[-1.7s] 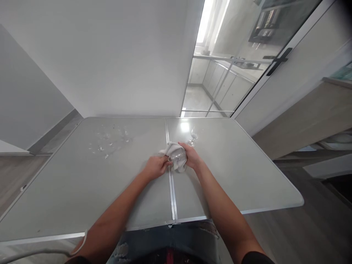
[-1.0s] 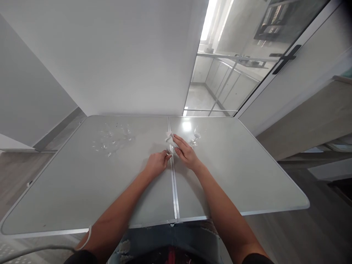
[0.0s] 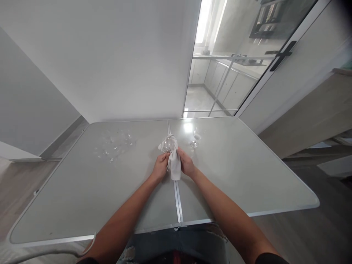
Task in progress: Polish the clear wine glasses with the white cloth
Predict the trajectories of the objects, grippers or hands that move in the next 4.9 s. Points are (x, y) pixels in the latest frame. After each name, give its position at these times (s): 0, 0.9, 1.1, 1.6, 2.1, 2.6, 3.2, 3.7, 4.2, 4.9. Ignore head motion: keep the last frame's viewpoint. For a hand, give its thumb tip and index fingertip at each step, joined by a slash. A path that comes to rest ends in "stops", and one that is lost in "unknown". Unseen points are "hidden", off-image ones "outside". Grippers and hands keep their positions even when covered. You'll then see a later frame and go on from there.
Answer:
white cloth: (174, 161) (173, 155) (174, 156) (171, 161) (173, 158) (171, 160) (179, 145) (175, 147) (171, 153) (171, 154)
clear wine glass: (169, 146) (174, 147) (165, 149) (160, 151) (160, 151) (160, 149) (159, 149) stops
left hand: (172, 153)/(170, 162) (164, 154)/(167, 155) (161, 148)/(164, 144) (159, 148)/(163, 146) (159, 148)/(162, 146) (158, 148)/(164, 145) (153, 148)/(156, 142) (164, 151)/(151, 146) stops
right hand: (176, 149)/(169, 151) (172, 151)/(173, 148) (172, 151)/(170, 155) (168, 153)/(164, 158) (171, 152)/(167, 155) (169, 156)/(166, 159) (182, 143)/(181, 143) (175, 147)/(174, 144) (171, 150)/(168, 149) (171, 150)/(169, 149)

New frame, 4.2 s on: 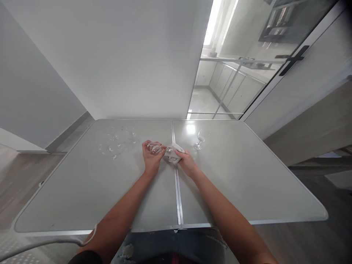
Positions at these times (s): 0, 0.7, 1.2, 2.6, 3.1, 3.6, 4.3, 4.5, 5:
white cloth: (174, 153) (175, 154) (176, 153) (183, 154) (223, 152) (217, 155) (217, 155) (216, 157) (220, 174)
clear wine glass: (160, 150) (160, 149) (160, 149) (182, 152) (230, 138) (219, 140) (218, 141) stops
clear wine glass: (110, 150) (110, 150) (110, 150) (110, 150) (110, 150) (110, 150) (110, 150) (110, 150) (104, 155)
left hand: (166, 150)/(153, 145) (166, 150)/(153, 144) (166, 151)/(153, 144) (177, 160)/(167, 147) (173, 154)/(169, 152) (172, 153)/(169, 151) (168, 152)/(168, 155) (162, 149)/(163, 156) (116, 154)/(100, 154)
right hand: (175, 150)/(172, 149) (175, 150)/(172, 150) (177, 149)/(174, 149) (180, 153)/(178, 151) (225, 139)/(225, 140) (217, 144)/(218, 144) (215, 145)/(217, 145) (214, 148)/(218, 148) (203, 163)/(208, 165)

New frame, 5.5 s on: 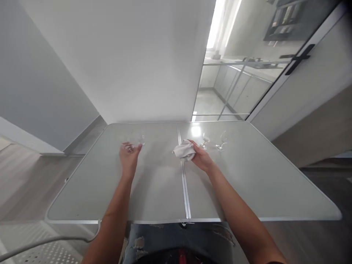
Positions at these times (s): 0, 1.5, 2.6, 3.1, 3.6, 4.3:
clear wine glass: (130, 148) (180, 155) (185, 151) (183, 155) stops
left hand: (143, 146)/(135, 145) (182, 162)/(178, 151) (185, 161)/(181, 150) (186, 161)/(182, 151) (180, 155)/(179, 147) (187, 161)/(182, 150)
right hand: (193, 144)/(185, 142) (184, 155)/(182, 143) (196, 146)/(189, 139) (189, 151)/(184, 149) unknown

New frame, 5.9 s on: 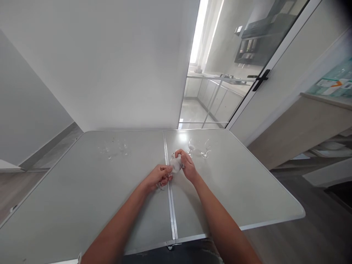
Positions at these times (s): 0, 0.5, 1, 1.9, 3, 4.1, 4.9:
white cloth: (175, 164) (176, 164) (175, 163) (173, 162) (167, 154) (173, 151) (170, 155)
clear wine glass: (171, 169) (172, 169) (173, 165) (172, 164) (168, 159) stops
left hand: (173, 167)/(174, 174) (175, 168)/(173, 176) (176, 172)/(171, 160) (175, 170)/(170, 160) (168, 163)/(169, 171) (166, 161)/(166, 169) (166, 162)/(165, 171)
right hand: (181, 154)/(176, 159) (184, 152)/(175, 155) (179, 153)/(174, 157) (178, 152)/(175, 150) (180, 151)/(170, 152) (174, 158)/(166, 153) (178, 154)/(166, 154)

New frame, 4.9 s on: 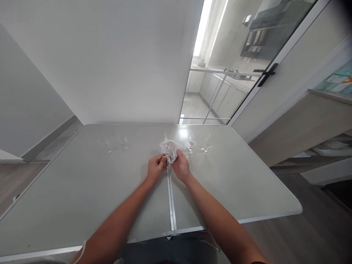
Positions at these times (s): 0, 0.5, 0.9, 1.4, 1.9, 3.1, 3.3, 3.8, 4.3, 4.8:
white cloth: (171, 150) (172, 152) (176, 149) (171, 152) (169, 157) (165, 162) (167, 166) (167, 166) (166, 165) (174, 151)
clear wine glass: (169, 154) (171, 157) (172, 154) (166, 156) (161, 155) (158, 154) (160, 154) (160, 154) (159, 154) (158, 152)
left hand: (166, 156)/(165, 166) (167, 163)/(166, 166) (168, 160)/(165, 168) (165, 158)/(167, 161) (162, 158)/(165, 160) (156, 153)/(159, 148) (156, 153)/(161, 149) (156, 153)/(161, 148) (157, 153)/(162, 148) (160, 156)/(152, 146)
right hand: (178, 149)/(166, 149) (173, 154)/(166, 150) (185, 146)/(177, 144) (170, 154)/(169, 150) (167, 161)/(165, 158) (166, 164)/(165, 163) (166, 161)/(164, 163) (166, 160)/(165, 163) (168, 161)/(166, 160) (177, 149)/(173, 147)

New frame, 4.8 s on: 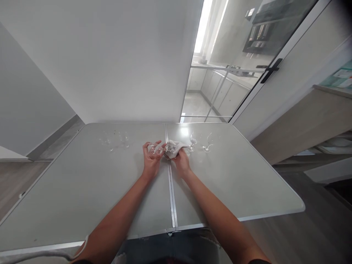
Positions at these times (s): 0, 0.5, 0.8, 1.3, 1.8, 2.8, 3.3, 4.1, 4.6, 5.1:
white cloth: (175, 149) (172, 150) (172, 151) (173, 151) (180, 146) (172, 154) (170, 166) (204, 153) (230, 155) (225, 156)
clear wine glass: (159, 150) (158, 159) (157, 160) (157, 159) (153, 152) (157, 149) (164, 149) (222, 151) (234, 145) (225, 144)
left hand: (161, 154)/(153, 145) (169, 157)/(165, 155) (168, 158)/(165, 155) (168, 157)/(165, 155) (161, 152)/(157, 151) (161, 150)/(158, 146) (167, 153)/(167, 149) (167, 156)/(168, 161) stops
right hand: (177, 147)/(174, 145) (169, 153)/(171, 148) (169, 154)/(168, 152) (171, 155)/(168, 151) (176, 149)/(175, 147) (179, 156)/(171, 153) (166, 158)/(164, 155) (212, 141)/(209, 139) (228, 145)/(229, 148) (222, 146)/(223, 148)

